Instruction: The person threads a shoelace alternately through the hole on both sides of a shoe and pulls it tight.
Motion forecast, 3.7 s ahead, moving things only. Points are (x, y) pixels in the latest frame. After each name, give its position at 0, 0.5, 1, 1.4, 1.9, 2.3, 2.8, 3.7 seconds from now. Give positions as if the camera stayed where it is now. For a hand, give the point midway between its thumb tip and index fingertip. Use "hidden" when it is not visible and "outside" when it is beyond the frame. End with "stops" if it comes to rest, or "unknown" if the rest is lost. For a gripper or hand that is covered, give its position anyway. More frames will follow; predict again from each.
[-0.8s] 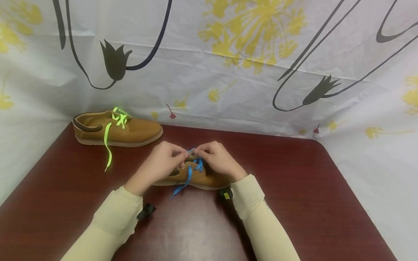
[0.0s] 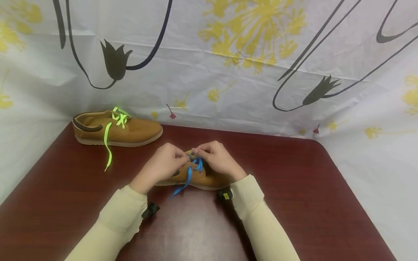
left hand: (190, 163) (193, 162) (192, 158) stops
right hand: (197, 154) (195, 154) (195, 151) (196, 149) (195, 151) (203, 141) (218, 127) (238, 102)

